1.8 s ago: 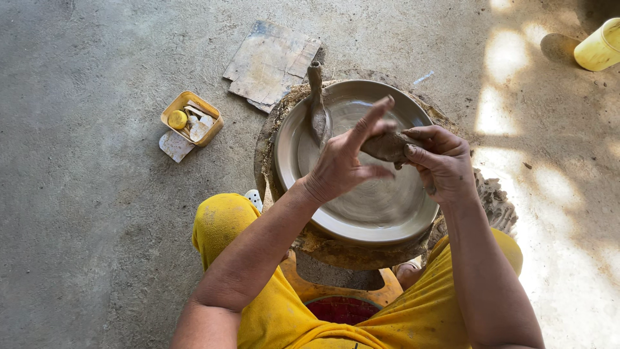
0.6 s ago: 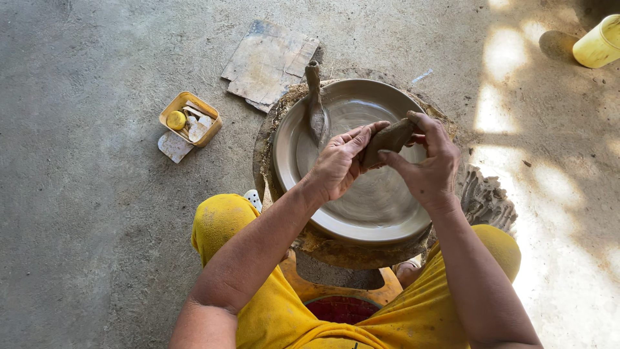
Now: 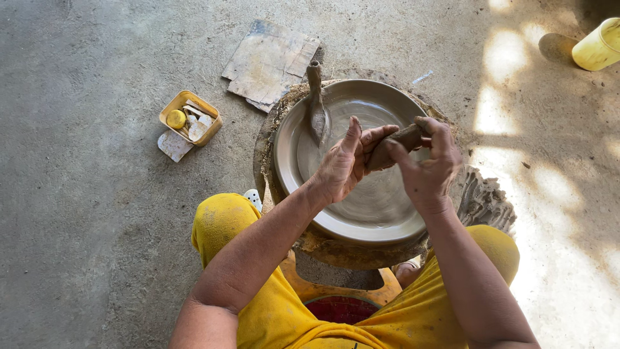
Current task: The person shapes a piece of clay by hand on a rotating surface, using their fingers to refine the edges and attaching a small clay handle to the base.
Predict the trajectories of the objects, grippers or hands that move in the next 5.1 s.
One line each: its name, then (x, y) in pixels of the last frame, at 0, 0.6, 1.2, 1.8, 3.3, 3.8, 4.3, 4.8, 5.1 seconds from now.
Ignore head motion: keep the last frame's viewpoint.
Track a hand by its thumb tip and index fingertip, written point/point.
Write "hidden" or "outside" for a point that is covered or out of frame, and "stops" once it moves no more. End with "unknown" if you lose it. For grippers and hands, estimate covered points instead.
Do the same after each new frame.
left hand: (349, 120)/(392, 130) (392, 165)/(380, 104) (390, 175)/(378, 99) (382, 165)/(381, 107) (379, 165)/(356, 92) (387, 162)/(355, 96) (383, 148)/(391, 130) (374, 138)/(389, 130) (357, 124)/(391, 133)
right hand: (388, 135)/(412, 120) (419, 133)/(412, 127) (414, 141)/(412, 128) (419, 141)/(417, 128) (428, 141)/(431, 128) (416, 147)/(419, 132) (409, 135)/(421, 110) (404, 140)/(414, 122) (389, 148)/(415, 120)

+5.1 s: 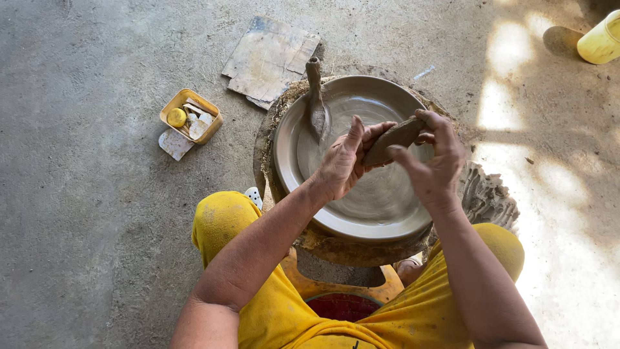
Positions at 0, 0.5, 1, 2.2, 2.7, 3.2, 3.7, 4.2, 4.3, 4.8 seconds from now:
leaf-shaped clay piece: (393, 141) (390, 146) (392, 148) (391, 129) (394, 143) (395, 146) (405, 140) (378, 153) (379, 148) (380, 158)
left hand: (356, 120)/(392, 128) (352, 122)/(394, 129) (376, 139)/(392, 132) (380, 139)/(375, 109) (378, 148)/(377, 106) (381, 152)/(385, 125) (267, 122)/(248, 72) (374, 162)/(363, 111) (381, 173)/(376, 117) (380, 183)/(387, 138)
right hand: (389, 145)/(416, 115) (405, 130)/(415, 123) (414, 160)/(418, 118) (401, 142)/(399, 121) (410, 144)/(403, 128) (413, 143)/(404, 130) (422, 143)/(421, 126) (400, 147)/(396, 131) (404, 146)/(398, 131) (404, 151)/(401, 137)

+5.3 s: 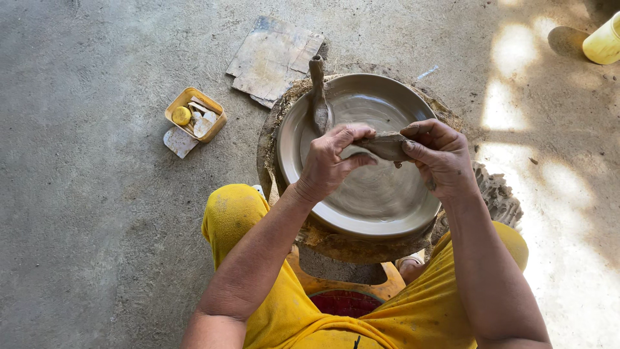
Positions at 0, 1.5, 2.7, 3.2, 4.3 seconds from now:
leaf-shaped clay piece: (386, 146) (378, 133) (378, 156) stops
left hand: (375, 160)/(373, 131) (361, 137)/(365, 115) (372, 151)/(379, 138) (376, 157)/(361, 113) (379, 169)/(360, 111)
right hand: (409, 142)/(409, 130) (394, 143)/(393, 129) (397, 145)/(401, 121) (393, 149)/(401, 129) (396, 153)/(399, 135)

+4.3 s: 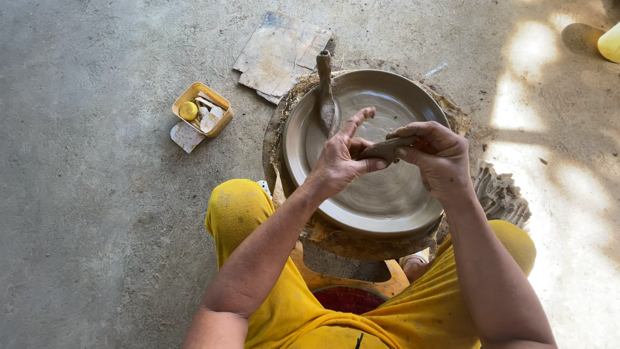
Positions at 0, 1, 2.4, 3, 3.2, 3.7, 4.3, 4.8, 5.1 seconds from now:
leaf-shaped clay piece: (386, 149) (381, 150) (369, 150) (376, 162) (386, 148) (356, 108) (342, 105) (340, 106) (337, 105)
left hand: (384, 166)/(367, 107) (369, 141)/(382, 134) (368, 141)/(349, 111) (365, 140)/(364, 125) (329, 100)/(298, 66) (310, 80)/(309, 64) (298, 78)/(288, 60) (304, 82)/(293, 62) (305, 84)/(293, 65)
right hand: (402, 151)/(406, 131) (390, 163)/(405, 119) (384, 159)/(379, 143) (378, 162)/(373, 143) (396, 146)/(391, 134) (359, 107)/(356, 94) (346, 103)/(343, 93) (342, 102)/(340, 93) (341, 101)/(342, 94)

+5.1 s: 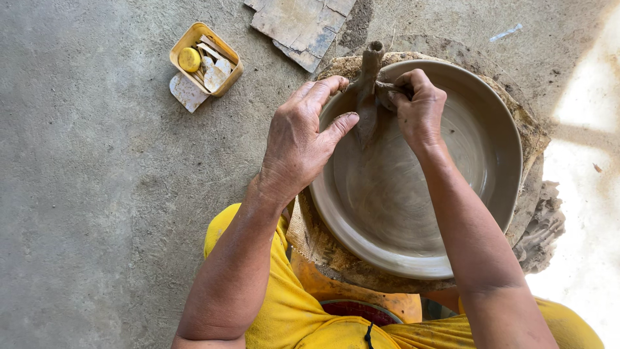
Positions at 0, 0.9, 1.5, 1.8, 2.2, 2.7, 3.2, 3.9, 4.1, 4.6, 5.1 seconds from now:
leaf-shaped clay piece: (387, 96) (388, 108) (401, 105) (434, 104) (448, 111) (452, 113) (454, 114) (458, 124) stops
shallow clay dish with stem: (415, 169) (415, 169) (414, 172) (419, 177) (408, 175) (411, 181) (406, 183) stops
burlap-covered pottery wheel: (413, 177) (413, 177) (410, 179) (415, 182) (403, 181) (408, 187) (406, 187) (403, 192) (404, 194) (405, 188) (403, 187)
left hand: (358, 117)/(343, 80) (305, 103)/(280, 93) (287, 115)/(268, 105) (282, 129)/(277, 127) (261, 132)/(283, 124) (285, 130)/(277, 124) (283, 125)/(276, 122) (279, 126)/(277, 123) (283, 121)/(276, 117) (285, 117)/(279, 115) (284, 114)/(280, 113)
right hand: (393, 91)/(397, 82) (396, 99)/(412, 77) (426, 127)/(431, 105) (445, 126)/(456, 105) (439, 133)/(466, 111) (441, 133)/(467, 110) (448, 132)/(469, 111) (459, 146)/(544, 89) (450, 147)/(532, 92) (458, 118)/(542, 69) (462, 120)/(551, 70)

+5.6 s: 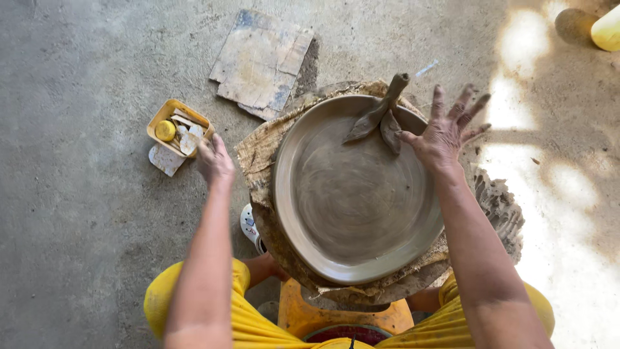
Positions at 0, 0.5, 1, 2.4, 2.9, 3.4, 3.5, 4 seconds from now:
leaf-shaped clay piece: (390, 132) (388, 133) (385, 130) (377, 124) (380, 122) stops
left hand: (215, 128)/(207, 137) (198, 94)/(203, 88) (223, 107)/(217, 97) (253, 126)/(241, 128) (244, 123)/(226, 116) stops
right hand: (398, 134)/(443, 87) (381, 119)/(418, 66) (370, 117)/(402, 67) (367, 149)/(377, 114) (370, 160)/(380, 125) (373, 161)/(387, 123) (377, 154)/(395, 115) (375, 149)/(393, 118)

